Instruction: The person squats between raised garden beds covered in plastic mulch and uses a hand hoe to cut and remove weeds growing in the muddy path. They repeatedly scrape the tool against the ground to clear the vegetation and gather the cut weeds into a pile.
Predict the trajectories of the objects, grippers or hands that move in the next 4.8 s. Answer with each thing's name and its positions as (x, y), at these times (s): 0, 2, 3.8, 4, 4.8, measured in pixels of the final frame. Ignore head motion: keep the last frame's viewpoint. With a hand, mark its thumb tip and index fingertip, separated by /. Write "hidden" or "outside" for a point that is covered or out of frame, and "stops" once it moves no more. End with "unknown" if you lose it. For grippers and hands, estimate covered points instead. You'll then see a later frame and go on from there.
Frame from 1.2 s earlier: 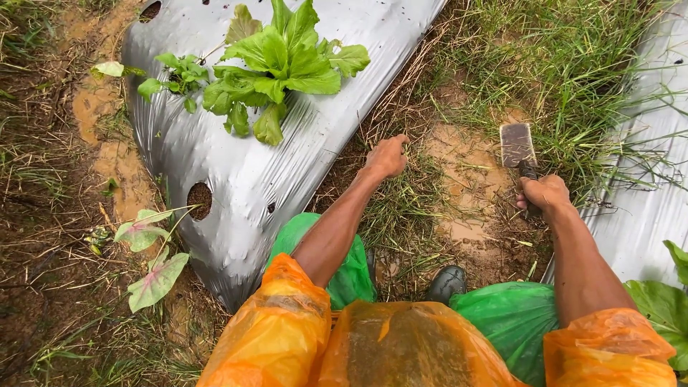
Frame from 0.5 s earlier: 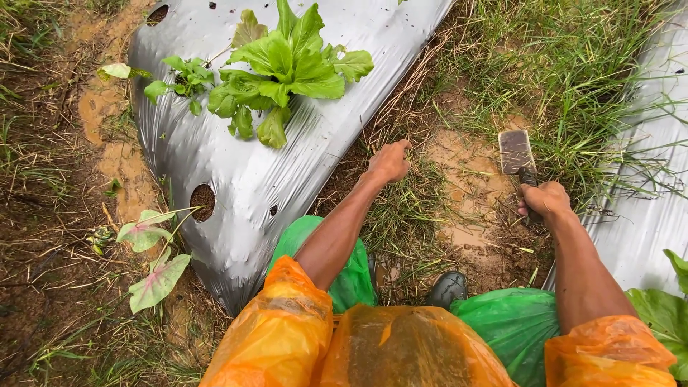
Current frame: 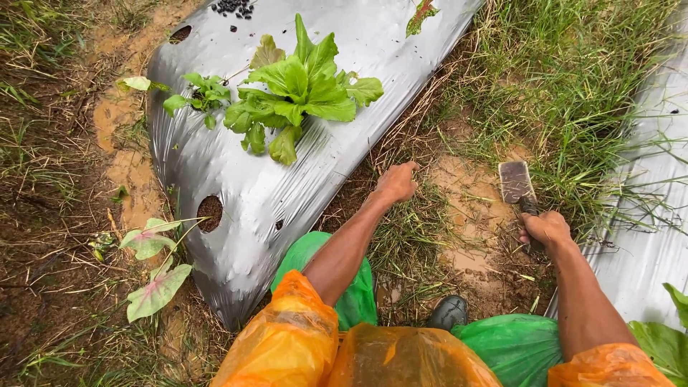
hand hoe with flat metal blade and dark handle: (523, 198) (494, 203) (470, 231) stops
left hand: (407, 188)/(417, 169) (205, 367)/(206, 363) unknown
right hand: (521, 218)/(519, 226) (502, 221)/(506, 231) (490, 243)/(490, 238) stops

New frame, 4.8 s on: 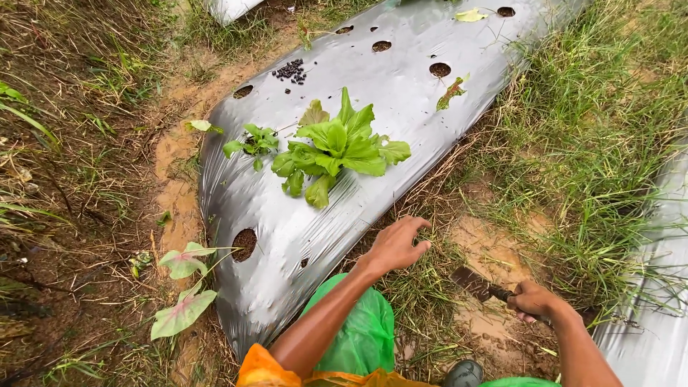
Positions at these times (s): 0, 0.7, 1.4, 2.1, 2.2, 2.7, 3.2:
left hand: (427, 245)/(429, 227) (423, 274)/(423, 263) stops

